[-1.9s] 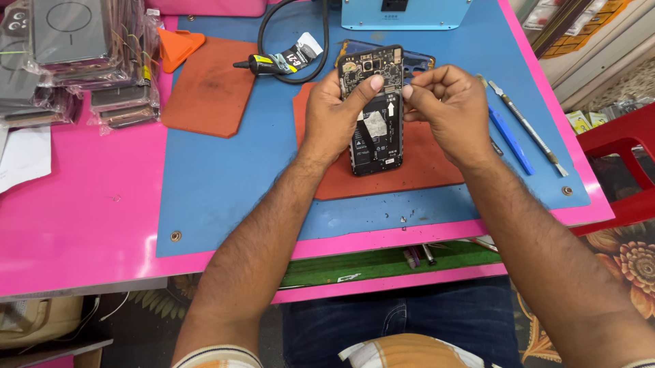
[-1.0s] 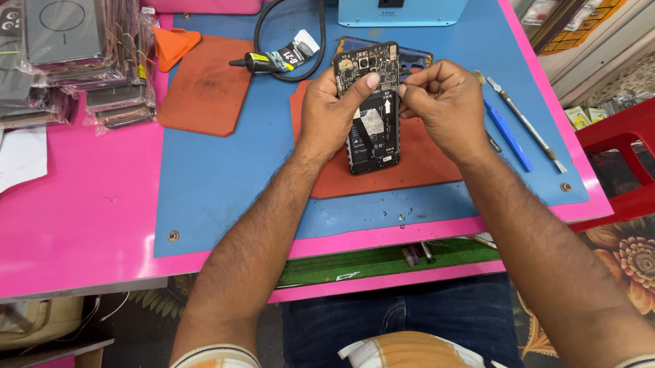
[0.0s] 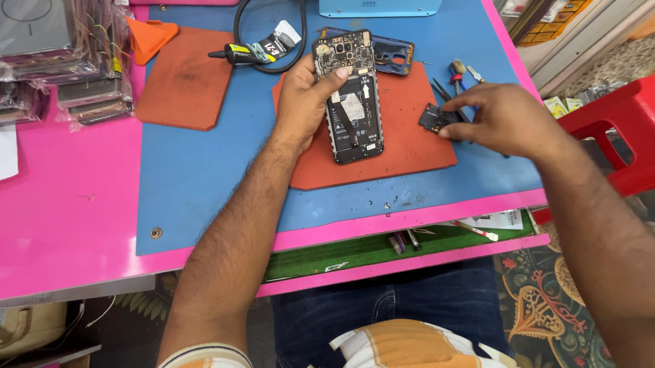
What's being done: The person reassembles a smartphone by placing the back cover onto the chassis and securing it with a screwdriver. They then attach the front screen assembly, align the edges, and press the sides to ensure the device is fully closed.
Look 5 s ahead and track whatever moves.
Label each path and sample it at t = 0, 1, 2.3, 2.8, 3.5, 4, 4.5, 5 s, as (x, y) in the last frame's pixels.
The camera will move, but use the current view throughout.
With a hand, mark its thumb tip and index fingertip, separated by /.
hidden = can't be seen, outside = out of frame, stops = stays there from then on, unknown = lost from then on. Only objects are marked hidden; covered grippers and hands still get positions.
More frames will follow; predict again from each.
opened black smartphone chassis: (350, 97) (350, 97) (356, 100) (356, 100) (356, 101) (345, 125) (344, 114) (355, 116)
small black motherboard cover: (438, 120) (435, 72) (354, 55) (353, 55) (355, 59) (370, 88) (379, 90) (396, 104)
left hand: (344, 69)/(346, 60) (338, 75)/(342, 61) (334, 58)/(351, 58) (332, 58)/(350, 62) (335, 64)/(352, 61) (353, 82)/(367, 73) (372, 135)/(368, 85) (374, 138)/(385, 99)
right hand: (448, 135)/(450, 110) (449, 51)/(435, 57) (368, 40)/(372, 29) (365, 42)/(369, 32) (368, 41)/(367, 32) (376, 96)/(369, 70) (385, 100)/(383, 83) (398, 76)/(394, 68)

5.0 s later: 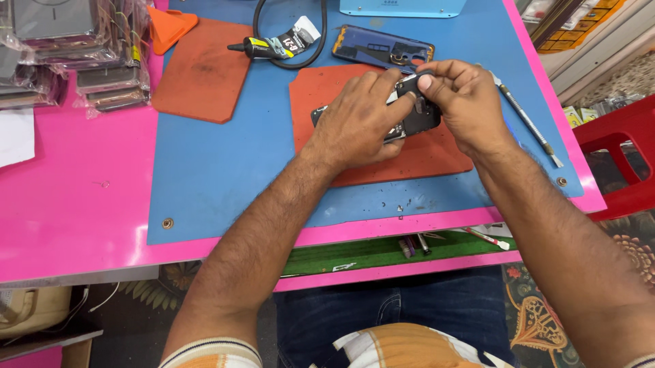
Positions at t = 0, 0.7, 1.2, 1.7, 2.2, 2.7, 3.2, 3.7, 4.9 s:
opened black smartphone chassis: (376, 114) (372, 110) (372, 116) (373, 142) stops
small black motherboard cover: (419, 104) (413, 95) (413, 107) (413, 137) stops
precision screwdriver with red cap: (478, 92) (478, 92) (478, 92) (483, 93) (459, 60) (414, 81) (439, 87) (434, 100) (422, 94)
left hand: (394, 138)/(408, 98) (393, 135)/(401, 89) (390, 145)/(398, 101) (393, 171)/(399, 134) stops
right hand: (422, 76)/(418, 68) (425, 107)/(417, 92) (424, 129)/(420, 106) (484, 106)/(489, 93) (468, 77)/(460, 60) (412, 87)/(411, 75) (424, 105)/(429, 92) (425, 113)/(427, 95) (419, 121)/(413, 100)

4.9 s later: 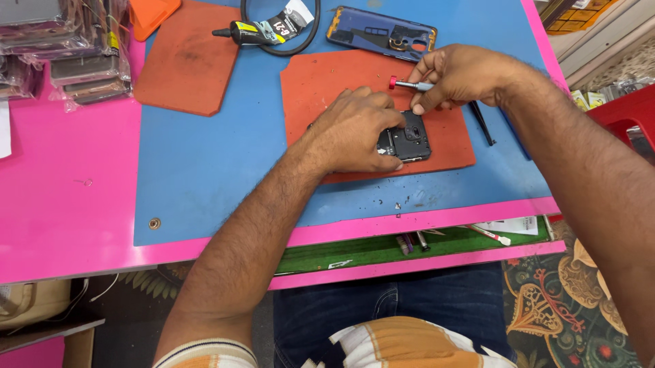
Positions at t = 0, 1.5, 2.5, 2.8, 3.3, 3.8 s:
precision screwdriver with red cap: (421, 87) (446, 69) (441, 77) (438, 80) (441, 83) (436, 78)
right hand: (418, 114)/(412, 91) (435, 75)/(477, 37) (429, 83)/(470, 48) (431, 84)/(462, 56) (433, 69)/(470, 57) (435, 64)/(464, 54)

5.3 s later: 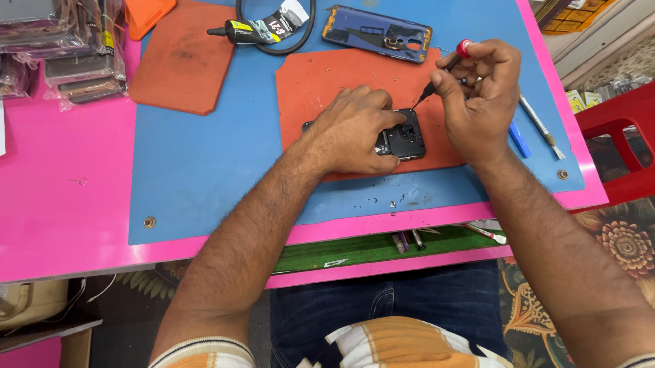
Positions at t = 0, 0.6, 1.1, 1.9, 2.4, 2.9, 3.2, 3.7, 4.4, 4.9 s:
left hand: (389, 162)/(398, 123) (389, 164)/(399, 125) (397, 167)/(399, 126) (403, 161)/(399, 125) stops
right hand: (434, 71)/(468, 54) (438, 66)/(463, 58) (432, 76)/(463, 65) (434, 75)/(465, 62) (426, 84)/(459, 61) (432, 75)/(458, 63) (430, 81)/(454, 60) (439, 75)/(473, 56) (437, 75)/(471, 55) (431, 78)/(463, 57)

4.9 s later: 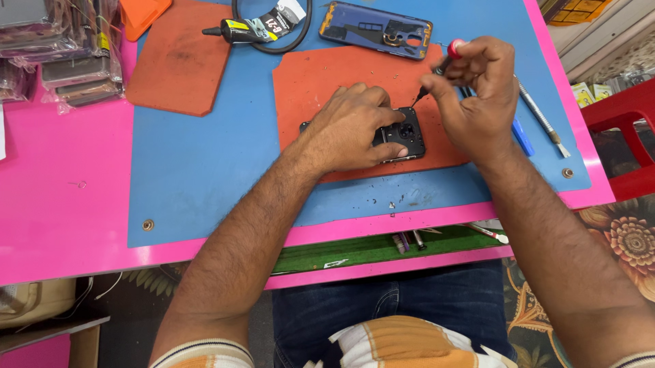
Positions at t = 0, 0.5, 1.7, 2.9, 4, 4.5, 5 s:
opened black smartphone chassis: (362, 138) (362, 138) (362, 138) (363, 128) (355, 126) stops
small black motherboard cover: (405, 132) (405, 132) (405, 132) (400, 120) (394, 115) stops
precision screwdriver with red cap: (435, 75) (431, 76) (423, 69) (402, 59) (457, 119) (448, 145) (466, 110)
left hand: (401, 157)/(398, 123) (401, 159)/(399, 121) (401, 160)/(399, 121) (395, 151)/(391, 131) (390, 149)/(395, 132) (392, 151)/(401, 137) (390, 152)/(400, 141)
right hand: (429, 74)/(461, 52) (431, 68)/(458, 55) (422, 65)/(448, 40) (402, 65)/(396, 46) (433, 132)/(436, 115) (440, 153)/(416, 140) (442, 122)/(442, 97)

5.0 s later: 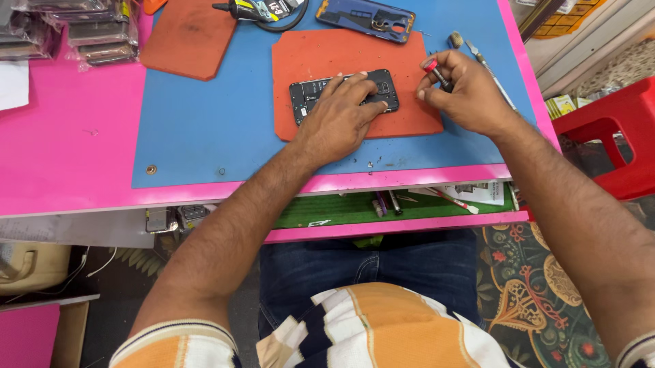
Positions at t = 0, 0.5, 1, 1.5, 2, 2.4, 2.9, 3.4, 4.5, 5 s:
precision screwdriver with red cap: (443, 82) (429, 87) (411, 98) (407, 95) (411, 86) (435, 85) (422, 76) (424, 76) (428, 69) (427, 69)
right hand: (422, 92)/(422, 70) (408, 96)/(413, 72) (392, 107)/(397, 77) (391, 105)/(388, 75) (400, 97)/(395, 67) (428, 84)/(458, 44) (414, 80)/(452, 49) (418, 77)/(457, 47) stops

